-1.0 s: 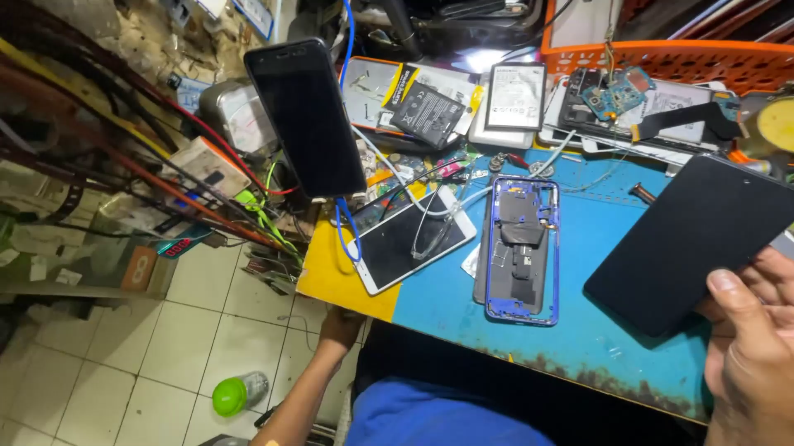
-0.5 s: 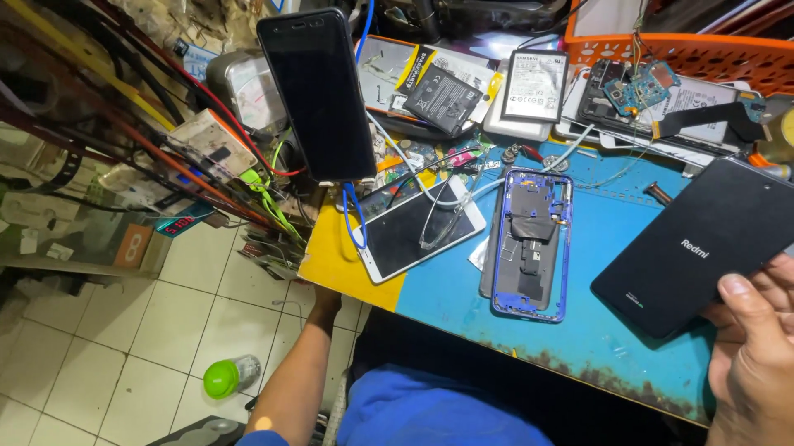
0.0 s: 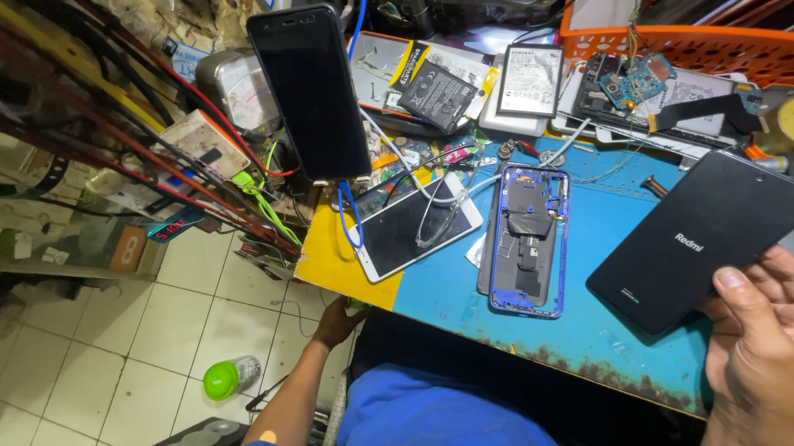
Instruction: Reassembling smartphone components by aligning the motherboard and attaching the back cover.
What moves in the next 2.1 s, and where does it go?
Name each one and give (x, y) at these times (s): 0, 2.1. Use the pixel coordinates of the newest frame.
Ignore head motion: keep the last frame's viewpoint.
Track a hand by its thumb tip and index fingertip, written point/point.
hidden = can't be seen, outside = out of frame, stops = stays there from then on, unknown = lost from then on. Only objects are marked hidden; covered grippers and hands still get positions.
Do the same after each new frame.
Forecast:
black Redmi smartphone: (690, 243) (663, 264)
right hand: (727, 276)/(758, 244) (562, 412)/(536, 394)

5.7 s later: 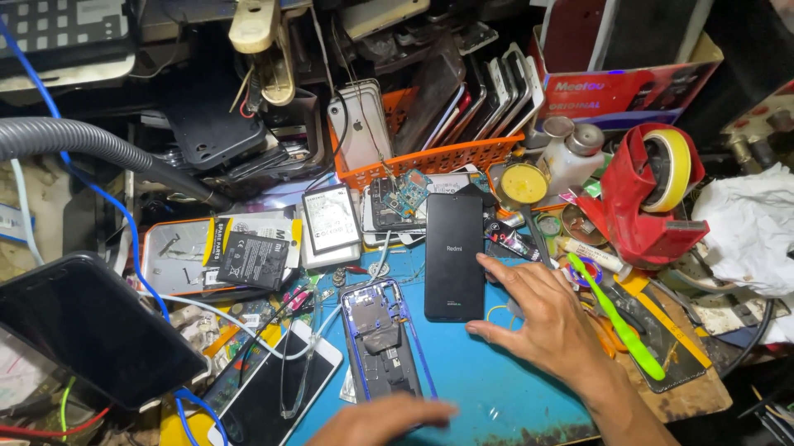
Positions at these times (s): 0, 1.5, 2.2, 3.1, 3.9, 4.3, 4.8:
black Redmi smartphone: (454, 258) (458, 260) (457, 260) (459, 264) (467, 280) stops
left hand: outside/(458, 405) (446, 314)/(429, 262) (443, 313)/(428, 263) (435, 300)/(432, 259) (438, 303)/(445, 272) (439, 303)/(444, 276) (440, 307)/(443, 284)
right hand: (470, 330)/(482, 257) (470, 329)/(475, 259) (471, 329)/(476, 260) (489, 300)/(499, 240) (500, 295)/(493, 261) stops

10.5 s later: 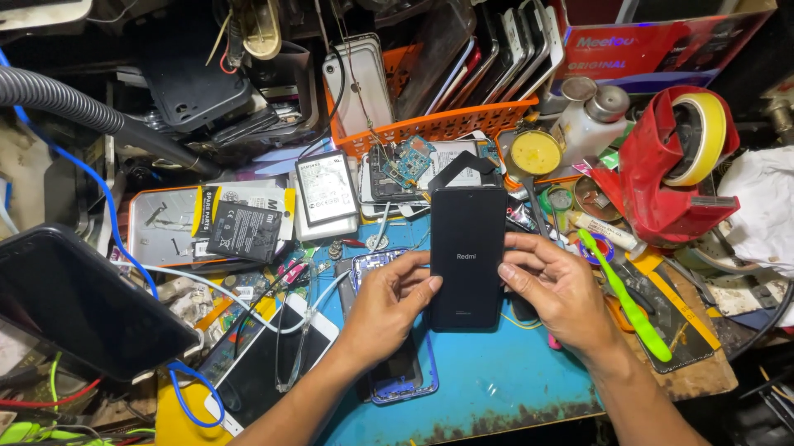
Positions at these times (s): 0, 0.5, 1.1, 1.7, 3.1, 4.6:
black Redmi smartphone: (466, 259) (469, 260) (482, 250) (481, 250) (471, 260) (468, 256)
blue phone frame with back cover: (399, 357) (399, 357) (394, 328) (380, 322) stops
left hand: (437, 281)/(447, 256) (437, 281)/(447, 256) (383, 264)/(384, 236) (350, 269)/(358, 244) (444, 285)/(453, 279) (440, 282)/(452, 274)
right hand: (503, 268)/(495, 238) (502, 269)/(494, 239) (517, 263)/(513, 234) (515, 260)/(511, 231) (507, 272)/(497, 241) (502, 278)/(495, 241)

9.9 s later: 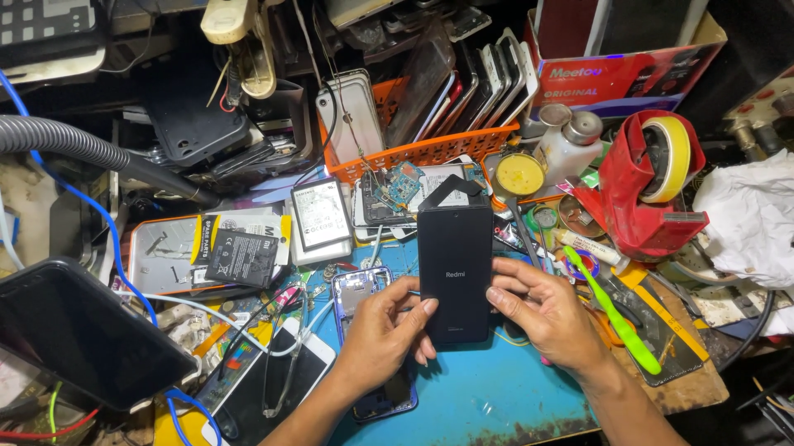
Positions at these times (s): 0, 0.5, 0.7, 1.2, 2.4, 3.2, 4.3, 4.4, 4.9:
left hand: (436, 303)/(440, 300) (436, 302)/(442, 304) (436, 303)/(440, 307) (436, 302)/(443, 300) (432, 298)/(441, 307) (425, 291)/(430, 316) (428, 295)/(441, 306) stops

